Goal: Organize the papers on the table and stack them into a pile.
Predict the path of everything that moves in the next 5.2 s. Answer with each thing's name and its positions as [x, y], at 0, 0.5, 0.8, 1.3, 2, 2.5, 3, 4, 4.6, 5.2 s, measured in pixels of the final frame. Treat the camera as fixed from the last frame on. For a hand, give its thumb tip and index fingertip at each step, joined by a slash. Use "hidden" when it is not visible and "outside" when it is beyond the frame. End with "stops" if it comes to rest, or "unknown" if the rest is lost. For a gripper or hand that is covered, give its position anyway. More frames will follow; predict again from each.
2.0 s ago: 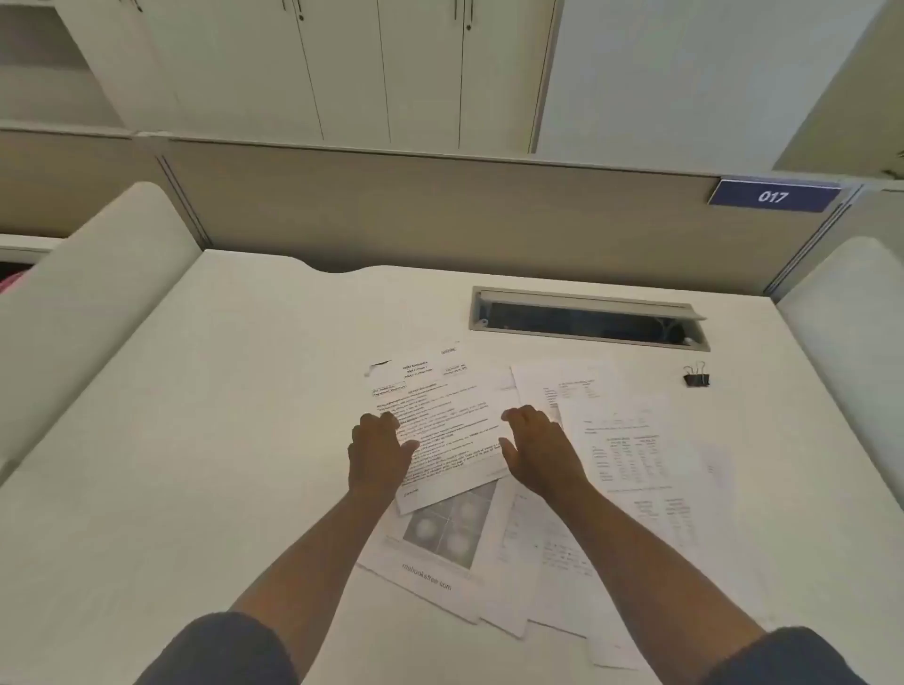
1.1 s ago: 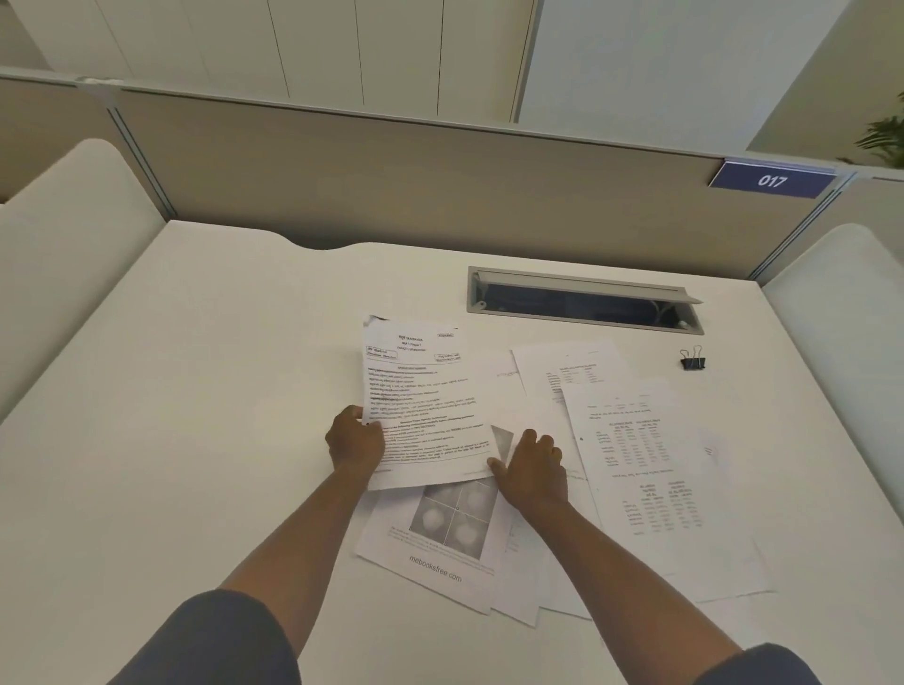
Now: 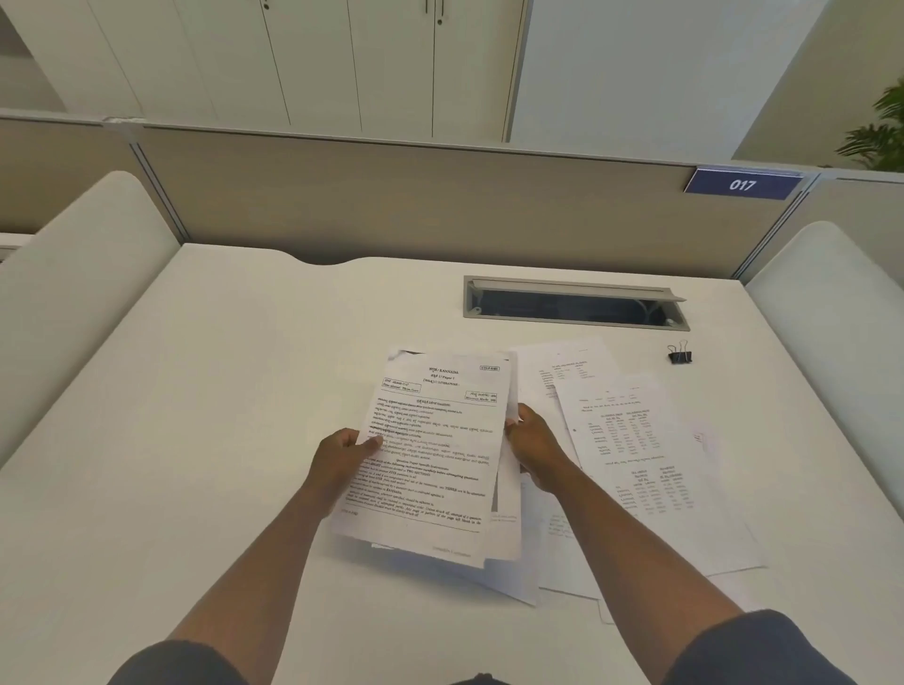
exam paper with dark corner mark: [431, 452] [419, 458] [394, 435] [402, 444] [467, 447] [525, 452] [527, 447] [506, 437] [546, 443] [567, 444]
sheet with grey pictures: [506, 497] [398, 565] [384, 549] [391, 563] [447, 572] [511, 564] [512, 562] [495, 556] [533, 560] [552, 560]
printed text sheet: [508, 572] [508, 572] [507, 488] [516, 494] [594, 501] hidden hidden hidden hidden hidden
sheet with two tables: [646, 463] [646, 463] [646, 463] [646, 463] [646, 463] [646, 463] [637, 467] [657, 449] [666, 461] [683, 444]
left hand: [385, 439]/[370, 455] [370, 448]/[376, 437] [351, 442]/[351, 428] [359, 455]/[360, 439] [425, 448]/[423, 447] [489, 455]/[486, 438] [495, 456]/[492, 438] [475, 455]/[468, 436] [510, 452]/[505, 433] [532, 451]/[528, 432]
right hand: [505, 416]/[500, 410] [505, 435]/[502, 437] [515, 469]/[558, 456] [527, 480]/[564, 464] [529, 435]/[524, 429] [585, 426]/[575, 429] [666, 462]/[706, 450] [717, 443]/[721, 428] [721, 447]/[707, 448] [739, 422]/[720, 402]

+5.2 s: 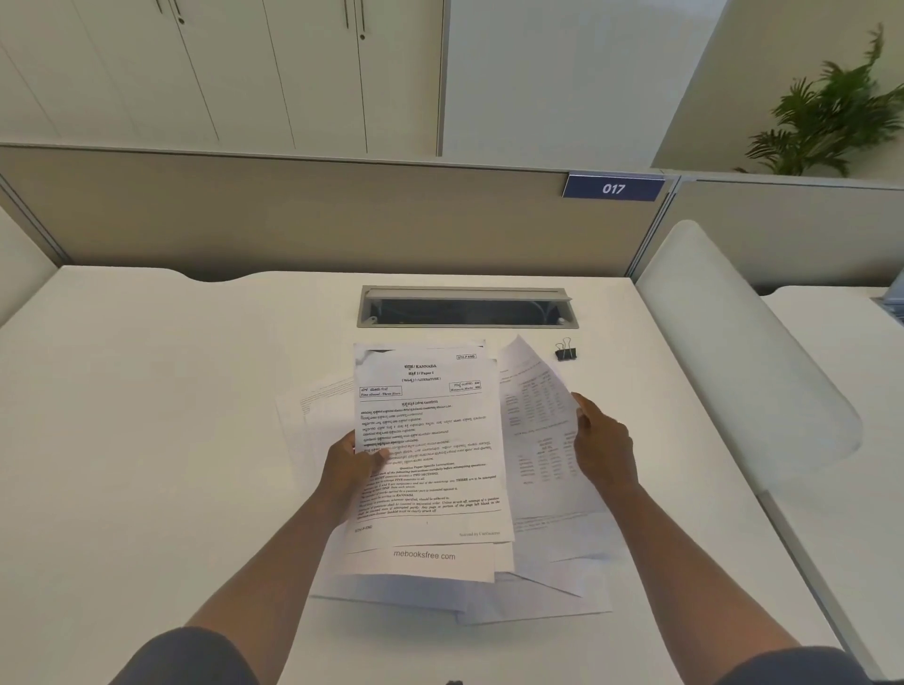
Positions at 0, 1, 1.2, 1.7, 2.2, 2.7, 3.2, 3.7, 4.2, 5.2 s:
exam paper with dark corner mark: [428, 446] [440, 436] [447, 438] [448, 380] [468, 382] [513, 438] [434, 470] [372, 478] [345, 474] [391, 455]
sheet with grey pictures: [421, 564] [442, 558] hidden hidden hidden hidden hidden hidden hidden hidden
sheet with two tables: [544, 438] [520, 405] hidden hidden hidden hidden hidden hidden hidden hidden
sheet with small table: hidden hidden hidden hidden hidden [417, 385] [417, 385] [417, 385] [439, 412] hidden
sheet with short paragraphs: [388, 588] [388, 588] [388, 588] [388, 588] [388, 588] [366, 498] [286, 485] hidden hidden hidden
left hand: [393, 456]/[389, 438] [412, 437]/[408, 425] [413, 423]/[411, 419] [414, 386]/[400, 367] [407, 422]/[393, 405] [369, 486]/[328, 460] [337, 439]/[348, 452] [327, 472]/[326, 448] [296, 482]/[295, 459] [350, 451]/[348, 446]
right hand: [586, 413]/[574, 394] [532, 400]/[525, 402] [502, 396]/[494, 405] [492, 385]/[498, 368] [513, 393]/[514, 379] [551, 441]/[552, 427] [472, 456]/[472, 445] [448, 442]/[448, 435] [475, 438]/[508, 418] [449, 446]/[447, 437]

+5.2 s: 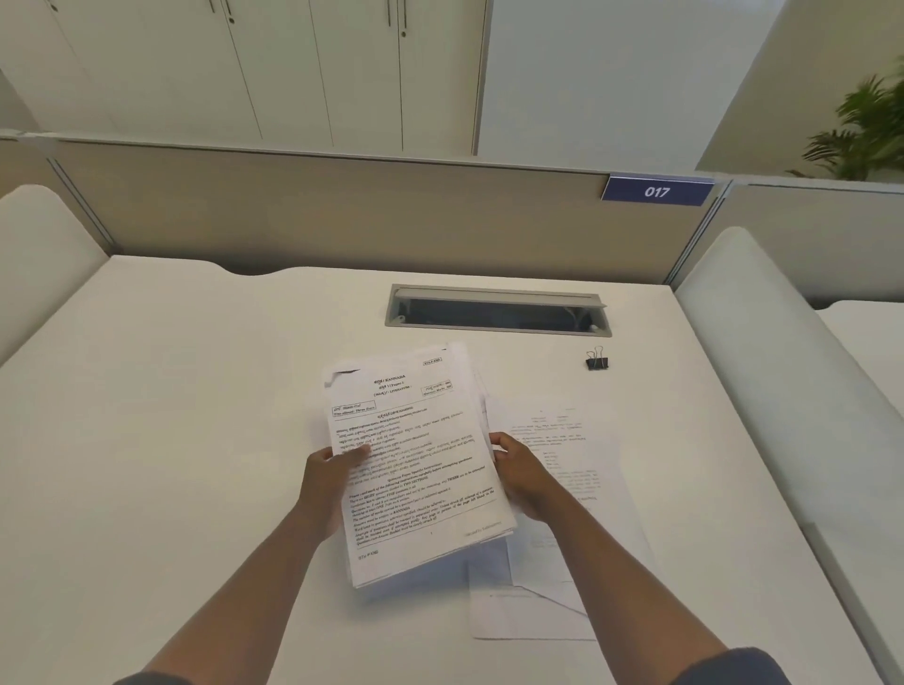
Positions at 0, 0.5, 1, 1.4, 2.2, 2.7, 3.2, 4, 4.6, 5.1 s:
exam paper with dark corner mark: [415, 460] [439, 462] [427, 463] [428, 464] [467, 462] [488, 455] [512, 453] [499, 444] [507, 429] [527, 428]
hole-punched text sheet: [565, 466] [565, 466] [581, 492] [579, 460] hidden hidden hidden hidden hidden hidden
sheet with list and paragraph: hidden hidden hidden hidden [340, 489] [340, 489] [365, 490] [355, 478] [362, 481] [388, 482]
left hand: [375, 453]/[373, 448] [399, 457]/[400, 438] [389, 459]/[388, 440] [388, 461]/[391, 443] [419, 450]/[414, 436] [390, 448]/[386, 449] [347, 495]/[289, 481] [295, 477]/[295, 472] [313, 432]/[324, 437] [371, 415]/[383, 396]
right hand: [474, 455]/[472, 446] [557, 465]/[557, 453] [589, 491]/[632, 481] [613, 458]/[614, 444] [540, 433]/[525, 448] [527, 451]/[530, 426] [546, 452]/[553, 429] [534, 447]/[541, 422] [538, 436]/[547, 413] [559, 436]/[568, 416]

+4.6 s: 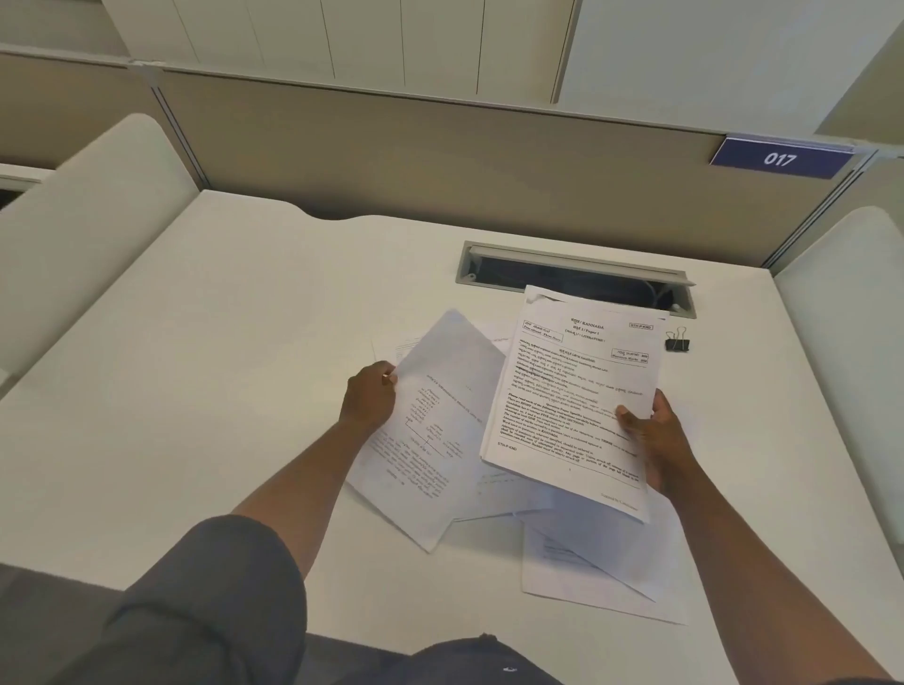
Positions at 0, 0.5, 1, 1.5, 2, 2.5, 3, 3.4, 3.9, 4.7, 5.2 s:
exam paper with dark corner mark: [578, 398] [598, 400] [578, 405] [569, 408] [556, 414] [514, 420] [540, 398] [564, 415] [513, 435] [496, 436] [475, 433]
sheet with list and paragraph: [431, 429] [454, 434] [447, 441] [439, 442] [436, 411] [413, 400] [438, 385] hidden hidden hidden hidden
left hand: [386, 377]/[395, 383] [441, 368]/[453, 350] [419, 430]/[359, 419] [410, 443]/[370, 429] [383, 372]/[390, 374] [424, 341]/[432, 351] [399, 333]/[413, 329] [446, 421]/[408, 409] [428, 429]/[412, 413] [454, 421]/[447, 414] [432, 421]/[430, 410]
right hand: [612, 409]/[622, 388] [633, 412]/[644, 393] [613, 412]/[620, 391] [603, 413]/[611, 392] [595, 405]/[594, 380] [553, 388]/[544, 374] [582, 374]/[582, 361] [603, 401]/[605, 395] [548, 419]/[563, 422] [529, 415]/[529, 413] [519, 404]/[513, 403]

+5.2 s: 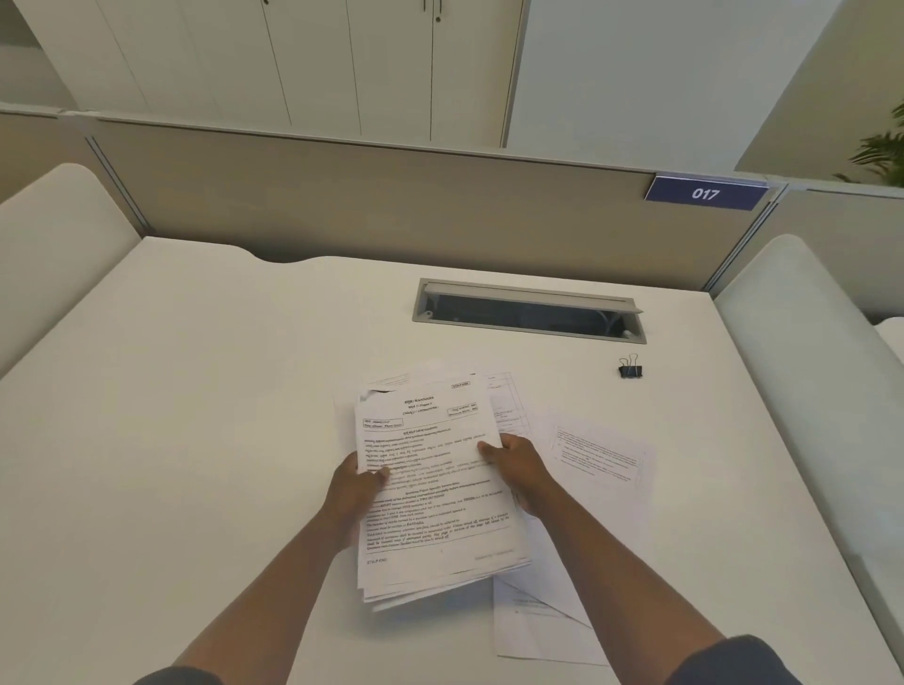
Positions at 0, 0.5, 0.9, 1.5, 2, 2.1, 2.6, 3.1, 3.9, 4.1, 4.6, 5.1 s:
exam paper with dark corner mark: [435, 480] [380, 462] [397, 460] [419, 468] [399, 472] [383, 471] [310, 480] [328, 468] [413, 453] [414, 427] [414, 400] [415, 404]
printed form sheet: [508, 407] [486, 444] [499, 428] hidden hidden hidden hidden hidden hidden hidden hidden hidden
densely printed sheet: hidden hidden hidden hidden [480, 419] [480, 419] [424, 444] [431, 432] [498, 488] hidden hidden hidden
left hand: [389, 471]/[387, 459] [331, 456]/[330, 443] [345, 454]/[344, 439] [380, 462]/[372, 446] [365, 477]/[359, 459] [350, 478]/[341, 460] [280, 498]/[266, 478] [301, 480]/[286, 453] [368, 452]/[356, 435] [370, 426]/[353, 409] [369, 404]/[353, 392] [369, 399]/[350, 381]
right hand: [478, 446]/[473, 445] [515, 458]/[558, 438] [535, 453]/[528, 438] [485, 459]/[479, 446] [457, 463]/[456, 445] [446, 464]/[443, 446] [446, 450]/[476, 426] [452, 443]/[459, 429] [480, 431]/[456, 429] [473, 405]/[472, 399] [475, 395]/[476, 385] [468, 404]/[477, 385]

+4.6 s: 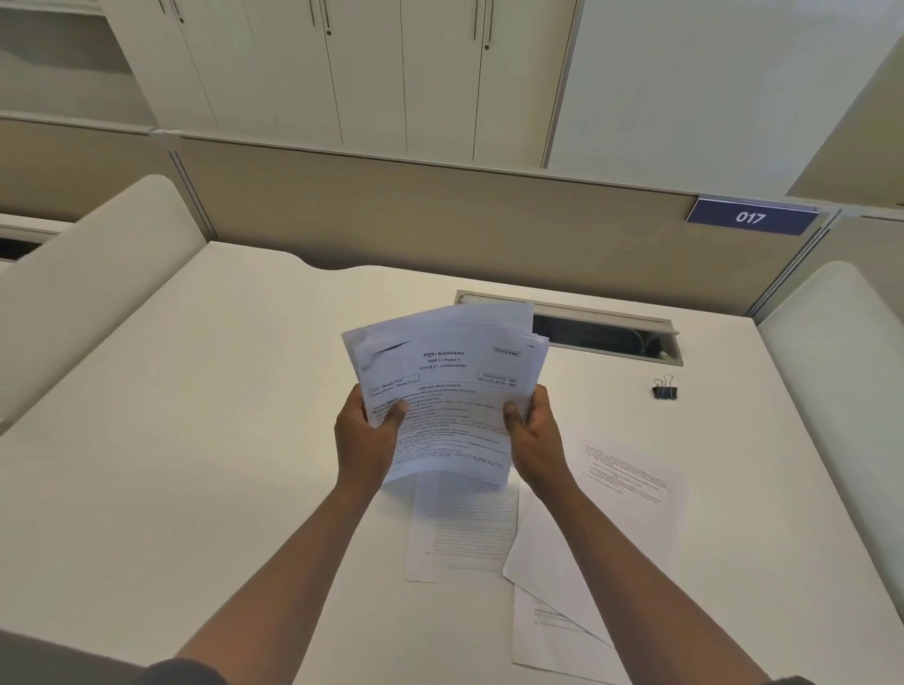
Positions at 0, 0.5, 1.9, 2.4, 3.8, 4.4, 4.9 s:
exam paper with dark corner mark: [446, 401] [447, 405] [447, 427] [443, 430] [379, 455] [402, 464] [463, 492]
pinkish sheet with text box: [610, 525] [610, 525] [601, 537] [612, 535] [487, 499] [496, 505] [533, 522]
left hand: [404, 402]/[390, 390] [404, 397]/[388, 379] [402, 446]/[408, 431] [400, 449]/[405, 434] [331, 472]/[335, 456] [353, 478]/[362, 461] [416, 496]/[402, 482]
right hand: [505, 401]/[507, 391] [498, 409]/[507, 392] [610, 529]/[680, 540] [661, 519]/[668, 522] [517, 472]/[538, 464] [514, 475]/[531, 458] [522, 475]/[541, 462]

